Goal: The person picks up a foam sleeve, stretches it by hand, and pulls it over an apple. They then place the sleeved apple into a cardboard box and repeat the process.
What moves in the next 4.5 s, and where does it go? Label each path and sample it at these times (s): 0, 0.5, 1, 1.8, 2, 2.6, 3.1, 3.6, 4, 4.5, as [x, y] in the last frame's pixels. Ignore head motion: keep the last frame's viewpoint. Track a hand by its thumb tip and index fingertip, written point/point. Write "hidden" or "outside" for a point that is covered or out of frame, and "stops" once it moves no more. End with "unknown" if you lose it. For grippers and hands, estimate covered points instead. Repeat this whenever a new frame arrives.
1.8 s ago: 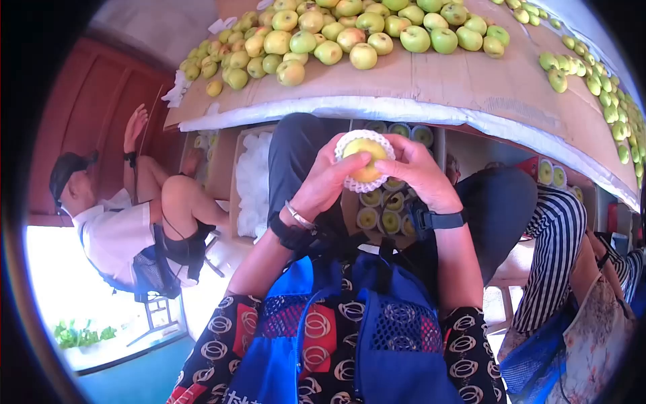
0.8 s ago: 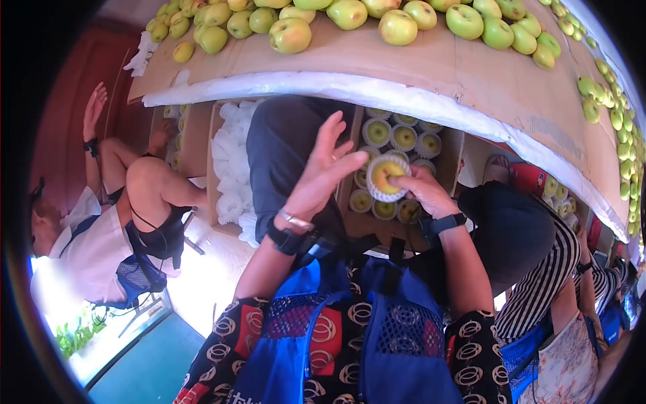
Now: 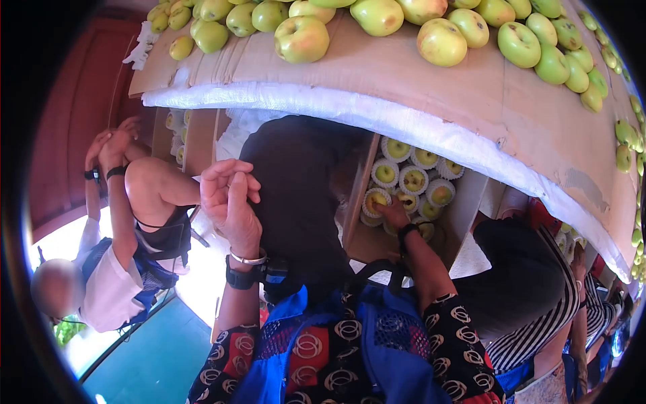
white foam net sleeve: hidden hidden hidden hidden hidden hidden hidden hidden [234, 188] [330, 272]
left hand: [236, 172]/[231, 160] [239, 171]/[236, 159] [243, 169]/[240, 159] [243, 171]/[240, 161] [243, 171]/[239, 161] [247, 171]/[243, 162] [241, 172]/[238, 161] [273, 216]/[271, 207] [228, 201]/[226, 199] [298, 267]/[294, 251]
right hand: [374, 206]/[378, 196] [377, 197]/[382, 189] [379, 198]/[390, 187] [376, 200]/[393, 187] [376, 198]/[390, 188] [379, 197]/[393, 187] [379, 203]/[399, 191] [363, 237]/[364, 229] [377, 257]/[382, 240] [378, 283]/[382, 259]

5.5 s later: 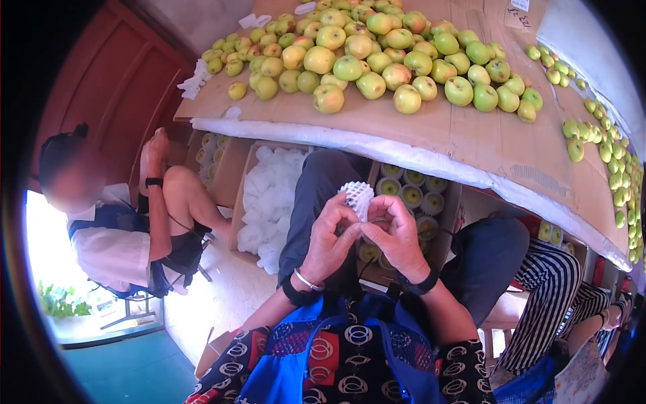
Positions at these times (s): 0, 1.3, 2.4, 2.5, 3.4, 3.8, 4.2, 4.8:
white foam net sleeve: [356, 199] [380, 237] [394, 236] [383, 221] [385, 210] [375, 205] [374, 215] [363, 203]
left hand: [358, 227]/[353, 223] [371, 252]/[379, 228] [378, 254]/[397, 239] [373, 245]/[389, 231] [372, 216]/[361, 184] [360, 197]/[359, 196] [356, 199]/[350, 180] [333, 180]/[333, 193]
right hand: [366, 223]/[371, 207] [387, 228]/[385, 224] [407, 214]/[414, 199] [420, 204]/[429, 187] [400, 215]/[391, 207] [378, 221]/[388, 196] [393, 203]/[393, 194] [387, 184]/[389, 182]

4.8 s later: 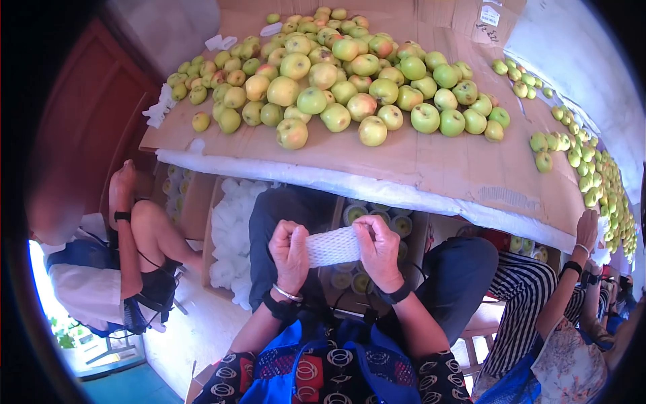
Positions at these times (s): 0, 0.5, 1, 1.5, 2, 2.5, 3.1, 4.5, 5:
white foam net sleeve: [332, 246] [288, 211] [281, 217] [292, 231] [305, 246] [320, 249] [327, 251] [344, 235] [341, 240]
yellow-green apple: [372, 130] [372, 130] [373, 132] [371, 137] [396, 200] [393, 236] [374, 255] [360, 242] [340, 241]
left hand: [301, 226]/[302, 238] [247, 191]/[245, 188] [244, 202]/[247, 201] unknown
right hand: [355, 225]/[358, 223] [330, 185]/[339, 167] [363, 133]/[377, 116] [362, 150]/[374, 120] [425, 199]/[383, 193] [395, 259]/[401, 214] [399, 259]/[361, 242] [345, 263]/[374, 223] [348, 259]/[361, 228]

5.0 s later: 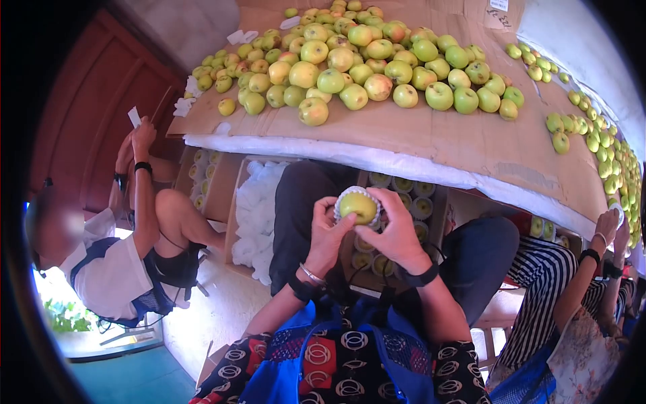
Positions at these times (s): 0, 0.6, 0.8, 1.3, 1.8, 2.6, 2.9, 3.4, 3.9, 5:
white foam net sleeve: [357, 205] [364, 205] [360, 199] [352, 199] [363, 192] [360, 196] [361, 201] [354, 220] [345, 219] [355, 224]
yellow-green apple: [357, 208] [362, 214] [355, 210] [352, 208] [366, 202] [366, 200] [365, 203] [353, 218] [345, 219] [353, 222]
left hand: [355, 216]/[342, 203] [362, 223]/[353, 197] [360, 220]/[349, 196] [349, 215]/[338, 192] [342, 209]/[344, 203] [369, 231]/[366, 224] [333, 196]/[322, 174] [333, 189]/[341, 175] [325, 195]/[345, 193] [328, 198]/[347, 194]
right hand: [364, 224]/[376, 192] [381, 205]/[382, 202] [365, 219]/[366, 214] [355, 226]/[371, 195] [361, 219]/[379, 190] [375, 217]/[373, 194] [373, 220]/[372, 190] [351, 229]/[353, 201] [358, 233]/[364, 207] [362, 230]/[368, 214]

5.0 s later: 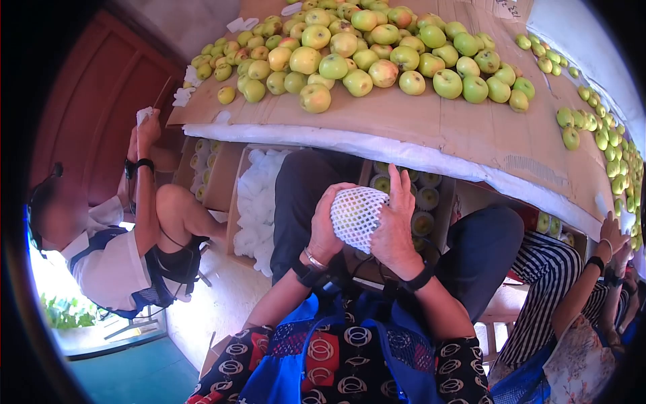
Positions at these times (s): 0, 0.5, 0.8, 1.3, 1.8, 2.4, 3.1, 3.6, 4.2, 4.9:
white foam net sleeve: [358, 217] [354, 214] [359, 214] [353, 219] [346, 216] [351, 215] [338, 207] [346, 216] [341, 214] [356, 211]
yellow-green apple: [356, 215] [351, 213] [356, 213] [360, 218] [347, 212] [349, 210] [335, 203] [345, 215] [341, 212] [360, 212]
left hand: [330, 190]/[351, 185] [323, 188]/[347, 185] [338, 194]/[351, 189] [341, 198]/[356, 201] [328, 190]/[353, 180] [330, 195]/[345, 195] [309, 190]/[340, 175] [324, 194]/[350, 186] [318, 195]/[347, 180] [337, 202]/[354, 196]
right hand: [366, 224]/[372, 207] [363, 226]/[372, 197] [357, 228]/[366, 194] [352, 232]/[363, 198] [376, 204]/[375, 198] [355, 232]/[363, 213] [366, 228]/[374, 214] [376, 208]/[375, 200] [371, 212]/[374, 202] [349, 226]/[368, 191]

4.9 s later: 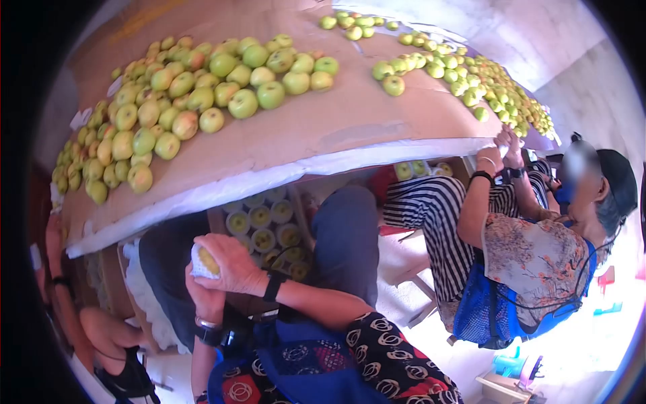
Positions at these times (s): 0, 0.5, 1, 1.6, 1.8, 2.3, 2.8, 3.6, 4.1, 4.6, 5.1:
white foam net sleeve: [205, 262] [207, 271] [213, 265] [211, 272] [231, 254] [250, 291] stops
yellow-green apple: [208, 261] [208, 271] [216, 265] [216, 270] [235, 250] [251, 291] stops
left hand: [190, 262]/[201, 248] [186, 258]/[200, 247] [198, 256]/[204, 246] [207, 255]/[216, 250] [166, 258]/[171, 247] [137, 271]/[132, 264] [137, 268]/[132, 263] [139, 266]/[134, 261] stops
right hand: [202, 278]/[199, 241] [205, 282]/[196, 252] [223, 288]/[203, 245] [220, 281]/[207, 257] [237, 261]/[235, 238] [248, 294]/[253, 291] [248, 295]/[260, 273] [245, 289]/[257, 274] [242, 284]/[258, 272] [272, 284]/[269, 282] [244, 306]/[244, 304]

